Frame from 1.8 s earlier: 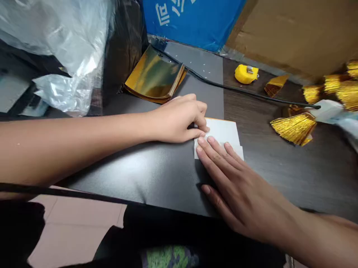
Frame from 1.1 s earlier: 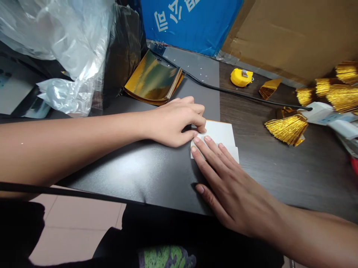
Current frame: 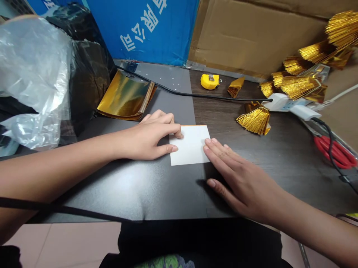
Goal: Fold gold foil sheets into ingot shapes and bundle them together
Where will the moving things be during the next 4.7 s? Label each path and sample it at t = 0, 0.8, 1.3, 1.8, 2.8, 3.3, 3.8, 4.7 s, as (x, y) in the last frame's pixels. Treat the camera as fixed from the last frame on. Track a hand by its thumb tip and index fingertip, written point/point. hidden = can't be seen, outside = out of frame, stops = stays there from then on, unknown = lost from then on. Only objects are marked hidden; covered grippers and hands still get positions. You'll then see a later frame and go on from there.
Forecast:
gold foil sheet with white back: (190, 145) (190, 148) (188, 154) (185, 185) (190, 188) (187, 185) stops
left hand: (175, 147)/(179, 141) (180, 150)/(185, 145) (181, 188)/(182, 165) (183, 228)/(187, 201) (187, 213)/(202, 203) (183, 212)/(201, 206) stops
right hand: (206, 180)/(201, 149) (203, 166)/(193, 158) (199, 160)/(198, 163) (199, 188)/(197, 189) (196, 191)/(195, 186) (192, 182)/(186, 180) (192, 179)/(180, 170) (193, 183)/(175, 177)

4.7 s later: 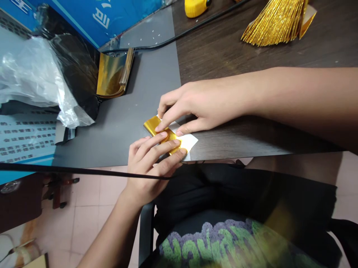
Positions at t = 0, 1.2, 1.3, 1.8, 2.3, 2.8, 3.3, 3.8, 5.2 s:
gold foil sheet with white back: (170, 137) (171, 138) (171, 138) (169, 138) (168, 139) (170, 140) (171, 138) (166, 132) (164, 129)
left hand: (176, 159)/(183, 152) (177, 161)/(185, 152) (177, 161)/(186, 152) (177, 160)/(186, 151) (177, 160)/(186, 152) (172, 168)/(178, 153) (176, 170)/(181, 157) (185, 162)/(182, 143) (178, 163)/(162, 134)
right hand: (174, 134)/(159, 132) (175, 135)/(162, 135) (174, 135)/(163, 135) (168, 129)/(158, 134) (164, 138)/(154, 136) (167, 139)/(160, 139) (166, 140)/(159, 135) (162, 132)/(155, 132) (165, 131)/(139, 116)

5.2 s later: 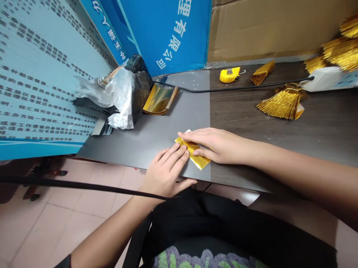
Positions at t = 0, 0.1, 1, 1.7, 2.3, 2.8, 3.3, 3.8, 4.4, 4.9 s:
gold foil sheet with white back: (193, 150) (193, 150) (195, 154) (186, 163) (184, 162) (184, 157) stops
left hand: (197, 181)/(190, 152) (197, 180)/(192, 159) (188, 176)/(188, 152) (183, 176)/(187, 171) (182, 167)/(184, 162) (183, 168)/(183, 159) (176, 171)/(174, 157) (176, 173)/(175, 165) (176, 173)/(177, 168) (177, 164)/(174, 171)
right hand: (193, 151)/(176, 135) (193, 151)/(178, 138) (195, 158)/(184, 153) (198, 164)/(191, 169) (188, 173)/(189, 168) (187, 166)/(191, 164) (187, 162)/(192, 162) (184, 160)/(193, 163) stops

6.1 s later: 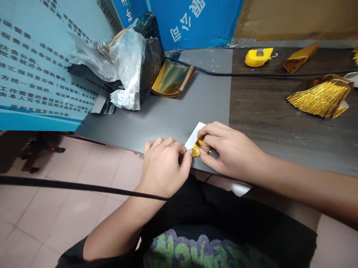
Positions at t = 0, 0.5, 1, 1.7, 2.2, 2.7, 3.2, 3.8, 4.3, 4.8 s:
left hand: (188, 150)/(182, 160) (188, 150)/(183, 160) (189, 150)/(183, 161) (186, 151)/(181, 153) (176, 153)/(178, 152) (199, 169)/(193, 152) (203, 170)/(196, 149) (208, 171)/(194, 148) (209, 172)/(193, 148) (203, 171)/(193, 148)
right hand: (200, 148)/(210, 158) (200, 149)/(209, 156) (200, 147)/(207, 156) (202, 150)/(198, 154) (201, 154)/(201, 158) (207, 155)/(197, 155) (214, 161)/(204, 159) (214, 164)/(206, 161) (219, 165)/(217, 159) (213, 165)/(210, 163)

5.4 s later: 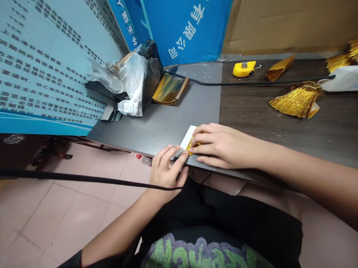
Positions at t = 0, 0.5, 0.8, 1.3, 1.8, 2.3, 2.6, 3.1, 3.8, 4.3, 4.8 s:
gold foil sheet with white back: (190, 144) (187, 148) (191, 149) (192, 153) (189, 155) (187, 156) (189, 157) stops
left hand: (184, 166)/(187, 152) (175, 140)/(180, 133) (182, 138)/(180, 138) (179, 146)/(178, 144) (181, 149)/(178, 149) (178, 153)/(181, 149) (177, 156)/(185, 151) (173, 161)/(189, 153) (172, 161)/(190, 153) (174, 160)/(187, 156) (178, 160)/(186, 155)
right hand: (197, 160)/(191, 155) (199, 154)/(197, 156) (202, 153)/(198, 155) (206, 154)/(205, 158) (197, 156)/(187, 159) (197, 155)/(186, 158) (194, 154)/(186, 156) (194, 156)/(190, 155) (193, 155)/(185, 154) (193, 155)/(184, 155) (193, 155)/(188, 155)

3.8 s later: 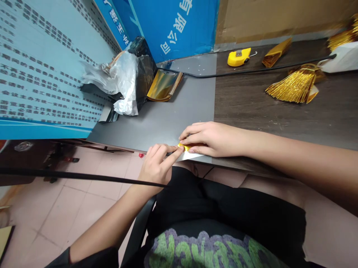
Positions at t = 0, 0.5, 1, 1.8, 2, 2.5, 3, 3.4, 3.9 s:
left hand: (169, 157)/(185, 147) (171, 156)/(183, 151) (174, 155)/(182, 150) (180, 149)/(182, 148) (180, 150)/(183, 148) (179, 150)/(183, 150) (178, 151)/(181, 154) stops

